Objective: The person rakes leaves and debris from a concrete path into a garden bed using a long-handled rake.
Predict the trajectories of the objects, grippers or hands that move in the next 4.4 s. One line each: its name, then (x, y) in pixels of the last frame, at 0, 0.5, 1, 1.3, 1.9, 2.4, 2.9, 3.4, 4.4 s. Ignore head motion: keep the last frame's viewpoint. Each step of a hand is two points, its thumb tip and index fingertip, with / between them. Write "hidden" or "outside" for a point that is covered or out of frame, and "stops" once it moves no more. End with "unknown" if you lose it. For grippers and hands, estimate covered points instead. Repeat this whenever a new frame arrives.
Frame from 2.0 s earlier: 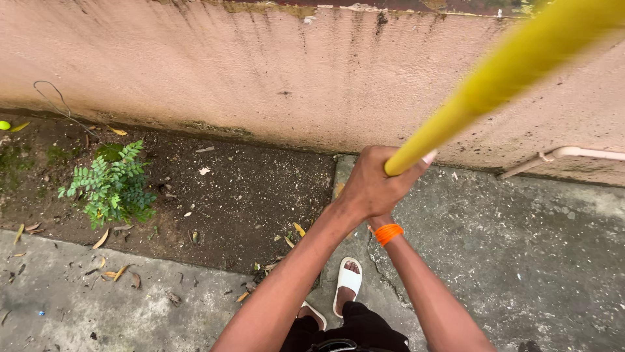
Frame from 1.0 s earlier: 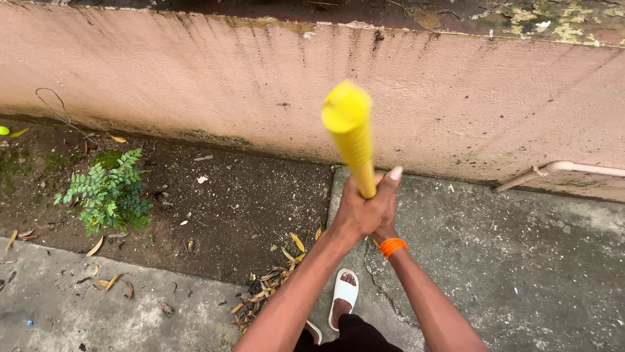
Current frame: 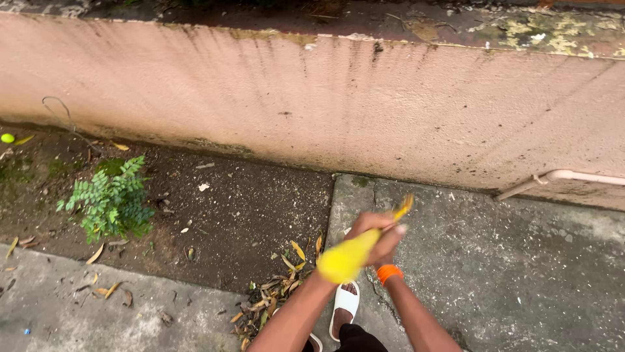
yellow long-handled broom: (363, 244) (311, 275) (317, 281) (330, 251) (405, 231) (434, 210) (387, 241) (434, 234) (222, 190)
left hand: (402, 232)/(384, 246) (339, 263)/(316, 271) (341, 269)/(323, 277) (337, 251)/(331, 257) (416, 237)/(403, 235) (440, 226)/(433, 229) (391, 248)/(390, 241) (429, 244)/(420, 245) (246, 176)/(254, 202)
right hand: (382, 223)/(374, 223) (318, 233)/(322, 241) (335, 241)/(336, 252) (303, 253)/(309, 245) (390, 222)/(389, 218) (381, 220)/(377, 219) (378, 237)/(373, 236) (389, 213)/(381, 212) (286, 219)/(286, 218)

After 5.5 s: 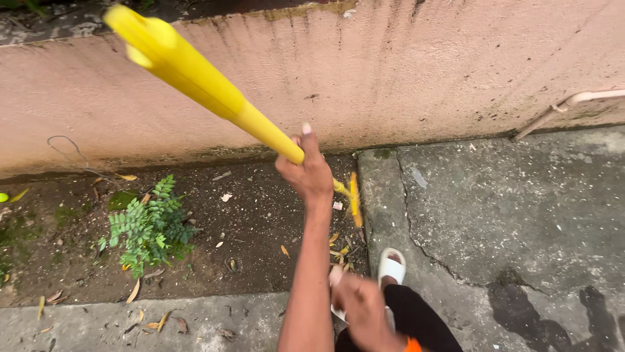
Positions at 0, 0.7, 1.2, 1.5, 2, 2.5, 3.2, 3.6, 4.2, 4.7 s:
yellow long-handled broom: (278, 142) (339, 248) (355, 204) (349, 217) (350, 227) (353, 220) (333, 206) (277, 192) (240, 187) (207, 167)
left hand: (303, 127)/(310, 159) (354, 205)/(356, 225) (371, 162)/(370, 180) (360, 176)/(363, 190) (356, 183)/(355, 206) (361, 178)/(359, 198) (345, 158)/(348, 179) (283, 152)/(285, 168) (244, 143)/(246, 163) (219, 123)/(216, 142)
right hand: (333, 278)/(334, 296) (328, 223)/(344, 227) (341, 185)/(350, 187) (340, 207)/(344, 197) (328, 211)/(338, 210) (334, 204)/(348, 205) (328, 183)/(334, 185) (282, 178)/(278, 183) (265, 174)/(274, 174) (227, 169)/(232, 164)

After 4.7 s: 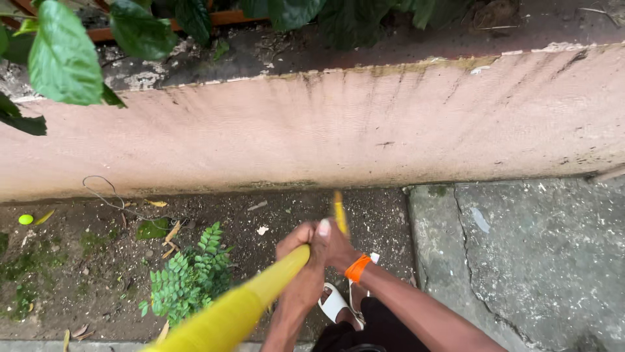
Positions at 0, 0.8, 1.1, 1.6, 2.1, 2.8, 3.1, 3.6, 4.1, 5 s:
yellow long-handled broom: (291, 262) (270, 242) (259, 219) (228, 258) (233, 217) (205, 208) (244, 231) (179, 251) (206, 239) (200, 250)
left hand: (324, 224)/(318, 249) (295, 206)/(294, 228) (291, 192)/(296, 211) (238, 227)/(232, 242) (249, 190)/(250, 211) (215, 183)/(228, 207) (255, 198)/(258, 218) (183, 222)/(193, 235) (202, 205)/(204, 222) (201, 217)/(199, 235)
right hand: (303, 247)/(307, 239) (280, 236)/(285, 230) (297, 216)/(304, 207) (237, 241)/(244, 232) (274, 213)/(284, 215) (234, 215)/(243, 210) (272, 217)/(278, 208) (198, 237)/(211, 229) (224, 224)/(237, 223) (217, 233)/(223, 218)

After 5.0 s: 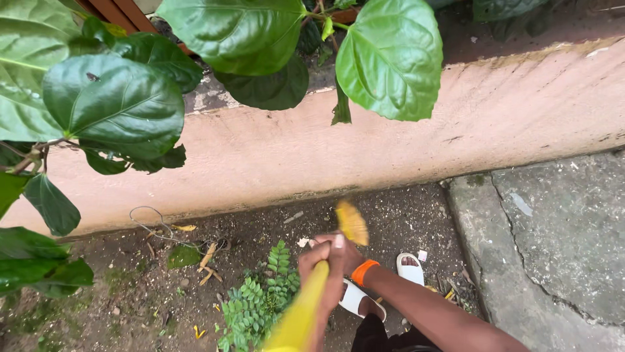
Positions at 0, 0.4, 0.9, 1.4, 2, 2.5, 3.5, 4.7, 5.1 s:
yellow long-handled broom: (318, 276) (327, 270) (421, 259) (496, 234) (505, 222) (507, 253) (502, 295) (568, 299) (558, 300)
pile of dry leaves: (444, 295) (444, 295) (444, 295) (444, 295) (444, 295) (444, 295) outside outside outside
left hand: (339, 240)/(335, 261) (353, 238)/(335, 261) (488, 242)/(455, 249) (611, 232)/(563, 232) (608, 241)/(567, 239) (592, 275)/(560, 255) (570, 351)/(546, 331) outside/(607, 348) outside/(561, 328)
right hand: (316, 254)/(316, 237) (312, 246)/(305, 239) (404, 249)/(407, 233) (462, 195)/(468, 213) (493, 226)/(497, 236) (500, 240)/(506, 238) (507, 297)/(497, 309) (555, 319)/(548, 316) (547, 302)/(548, 298)

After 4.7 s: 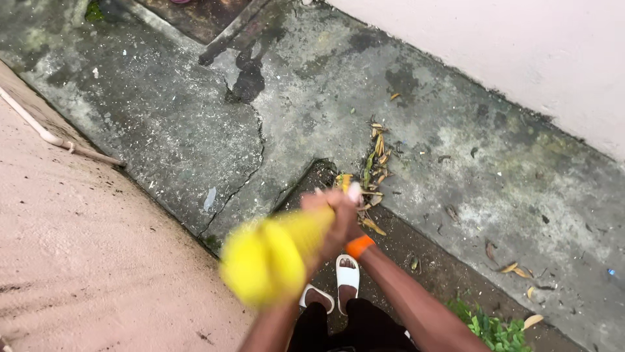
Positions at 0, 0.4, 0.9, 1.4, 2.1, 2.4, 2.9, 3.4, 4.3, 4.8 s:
yellow long-handled broom: (311, 227) (308, 218) (309, 251) (332, 251) (340, 232) (339, 246) (348, 246) (366, 266) (357, 270) (348, 206)
pile of dry leaves: (369, 186) (377, 185) (396, 181) (395, 187) (391, 196) (401, 196) (401, 203) (414, 212) (418, 203) (414, 199)
left hand: (353, 197)/(343, 220) (336, 195)/(331, 215) (353, 222)/(351, 247) (367, 225)/(362, 240) (373, 202)/(367, 214) (379, 225)/(372, 243) (388, 218)/(378, 228) (425, 238)/(403, 256) (412, 240)/(394, 262) (392, 201)/(386, 222)
right hand: (318, 205)/(318, 207) (308, 212)/(304, 212) (328, 236)/(339, 236) (332, 231)/(346, 231) (325, 204)/(332, 211) (349, 230)/(353, 231) (334, 211)/(344, 220) (352, 225)/(365, 239) (344, 225)/(359, 240) (360, 220)/(358, 215)

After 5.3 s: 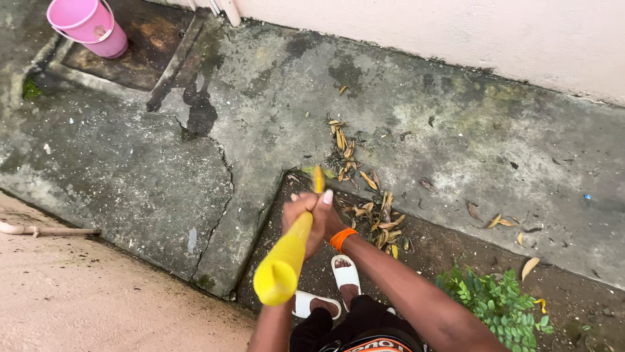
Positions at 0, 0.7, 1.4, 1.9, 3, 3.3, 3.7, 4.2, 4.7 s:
yellow long-handled broom: (302, 227) (282, 206) (300, 221) (299, 224) (301, 225) (325, 228) (311, 219) (344, 219) (304, 224)
pile of dry leaves: (371, 200) (373, 198) (386, 199) (388, 199) (402, 213) (397, 212) (403, 214) (405, 214) (409, 210)
left hand: (326, 197)/(318, 215) (318, 180)/(311, 206) (339, 198)/(331, 220) (332, 205)/(330, 224) (337, 202)/(337, 224) (351, 201)/(336, 219) (349, 201)/(347, 219) (370, 195)/(352, 217) (339, 205)/(344, 223)
right hand: (302, 199)/(297, 203) (300, 195)/(297, 201) (319, 214)/(317, 215) (320, 224)/(319, 218) (323, 220)/(327, 217) (312, 210)/(316, 210) (335, 218)/(338, 215) (325, 197)/(322, 204) (327, 217)/(326, 213)

